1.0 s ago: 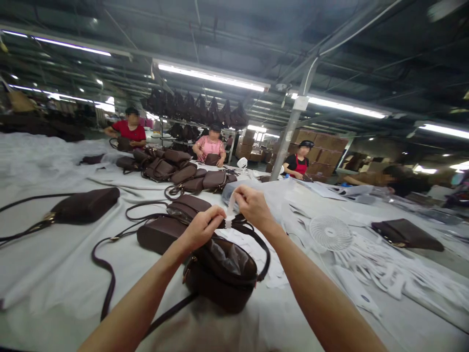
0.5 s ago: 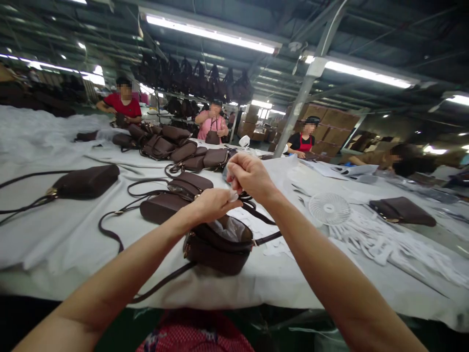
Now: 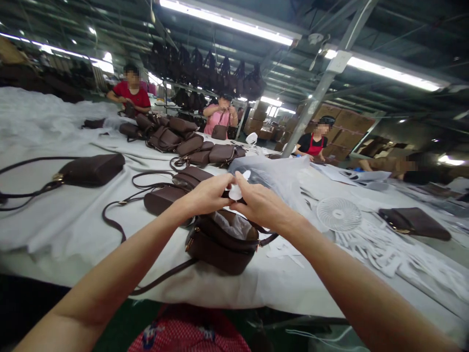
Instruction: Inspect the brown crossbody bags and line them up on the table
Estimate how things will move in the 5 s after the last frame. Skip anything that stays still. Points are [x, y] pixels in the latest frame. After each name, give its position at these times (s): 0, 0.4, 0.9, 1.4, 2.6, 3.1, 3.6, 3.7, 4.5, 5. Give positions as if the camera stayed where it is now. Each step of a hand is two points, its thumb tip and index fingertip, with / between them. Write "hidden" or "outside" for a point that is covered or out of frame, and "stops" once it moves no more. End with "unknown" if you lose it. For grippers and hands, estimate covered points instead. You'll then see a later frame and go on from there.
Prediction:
brown crossbody bag: [222, 242] [230, 240] [230, 235] [230, 232] [220, 233] [225, 237] [221, 235] [231, 242] [233, 239] [237, 241]
white paper strip: [236, 191] [239, 182] [249, 193] [243, 195] hidden hidden hidden hidden hidden hidden
left hand: [232, 201]/[234, 197] [237, 249]/[229, 239] [232, 254]/[229, 255] [230, 254]/[227, 256] [228, 260]/[223, 245] [222, 220]/[216, 224] [226, 218]/[217, 224] [225, 230]/[223, 232] [225, 255]/[217, 247] [233, 241]/[219, 238]
right hand: [235, 204]/[234, 169] [243, 202]/[238, 168] [246, 214]/[249, 221] [236, 209]/[228, 209] unknown

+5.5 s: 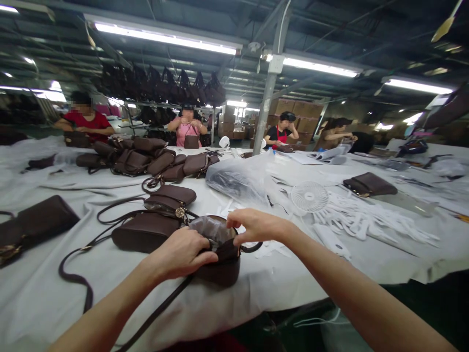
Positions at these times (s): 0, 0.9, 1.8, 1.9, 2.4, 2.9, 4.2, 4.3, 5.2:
brown crossbody bag: [217, 254] [218, 263] [212, 259] [214, 258] [214, 255] [209, 246] [207, 260] [206, 263] [213, 265]
left hand: [217, 254]/[203, 259] [222, 228]/[222, 233] [200, 239]/[205, 238] [212, 249]/[217, 249] [220, 251]/[228, 245] unknown
right hand: [237, 242]/[228, 230] [233, 238]/[224, 216] [230, 251]/[229, 245] [230, 252]/[229, 245] [233, 260]/[233, 235] [228, 262]/[227, 246] [222, 264]/[217, 254] [221, 265]/[216, 256] [224, 253]/[225, 255]

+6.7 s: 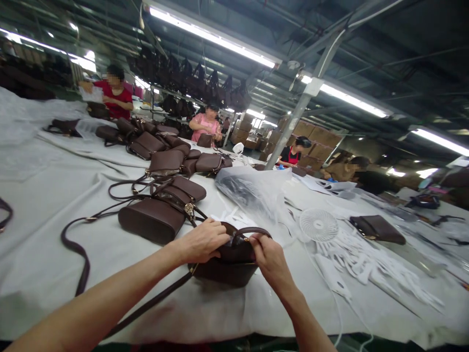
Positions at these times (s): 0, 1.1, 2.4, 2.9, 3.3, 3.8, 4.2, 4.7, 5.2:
brown crossbody bag: [227, 260] [240, 278] [236, 271] [236, 273] [242, 274] [245, 276] [245, 276] [245, 274] [253, 278]
left hand: [222, 256]/[225, 245] [249, 271]/[253, 269] [240, 281]/[239, 276] [240, 275]/[242, 252] [241, 271]/[244, 262] [240, 263]/[240, 266] [240, 263]/[239, 268] [245, 264]/[247, 267] [255, 276]/[262, 267]
right hand: [252, 237]/[247, 243] [260, 244]/[260, 251] [261, 240]/[263, 247] [251, 242]/[251, 246] [246, 256]/[251, 267] [252, 261]/[246, 264] [259, 244]/[260, 241] [270, 238]/[263, 242] [267, 239]/[269, 239]

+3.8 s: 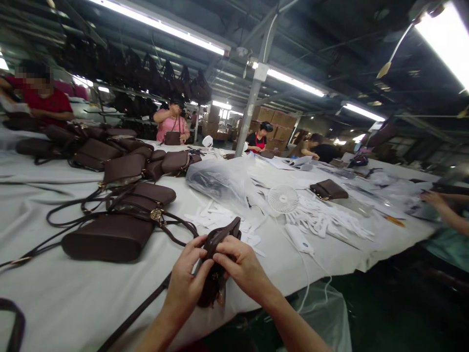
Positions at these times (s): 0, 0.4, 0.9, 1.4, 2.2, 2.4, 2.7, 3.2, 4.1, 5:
brown crossbody bag: [213, 272] [216, 271] [215, 269] [221, 271] [218, 293] [220, 297] [217, 298] [213, 286] [212, 270] [209, 268]
left hand: [208, 260]/[209, 262] [207, 260]/[208, 265] [212, 259]/[214, 262] [222, 268]/[228, 258] [240, 264]/[238, 266] [235, 266]/[233, 271] [226, 260]/[232, 267] [179, 246]/[181, 246] [186, 247]/[192, 238] [197, 265]/[205, 245]
right hand: [218, 254]/[212, 259] [228, 235]/[228, 231] [236, 226]/[231, 232] [230, 229]/[233, 228] [240, 268]/[245, 270] [243, 278]/[243, 270] [238, 269]/[242, 273] [242, 269]/[246, 274] [232, 250]/[224, 237] [207, 260]/[196, 255]

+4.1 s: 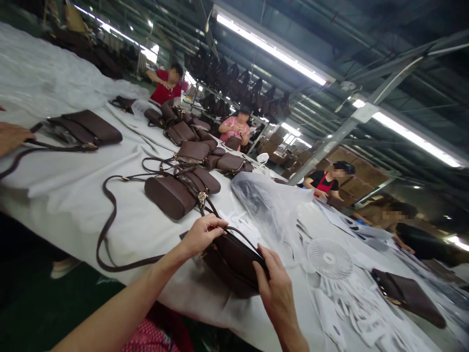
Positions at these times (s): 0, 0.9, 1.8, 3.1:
left hand: [221, 232]/[228, 227] [224, 251]/[237, 240] [227, 245]/[227, 252] [230, 243]/[232, 248]
right hand: [259, 261]/[255, 245] [236, 253]/[228, 243] [249, 246]/[249, 246] [248, 244]/[248, 244]

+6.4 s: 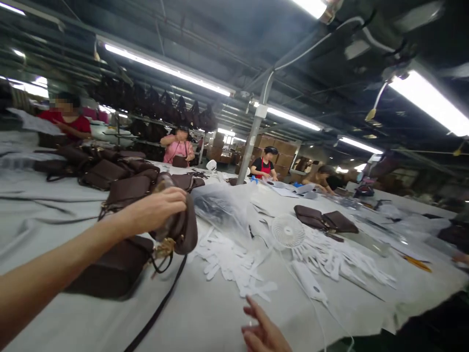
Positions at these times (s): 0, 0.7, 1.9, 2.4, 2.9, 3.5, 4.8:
brown crossbody bag: [176, 223] [192, 343] hidden [213, 276] [207, 269] [225, 296] [199, 299]
black hang tag: hidden hidden hidden hidden [255, 238] outside [212, 293]
left hand: [175, 215]/[182, 220] [187, 304]/[208, 295] unknown

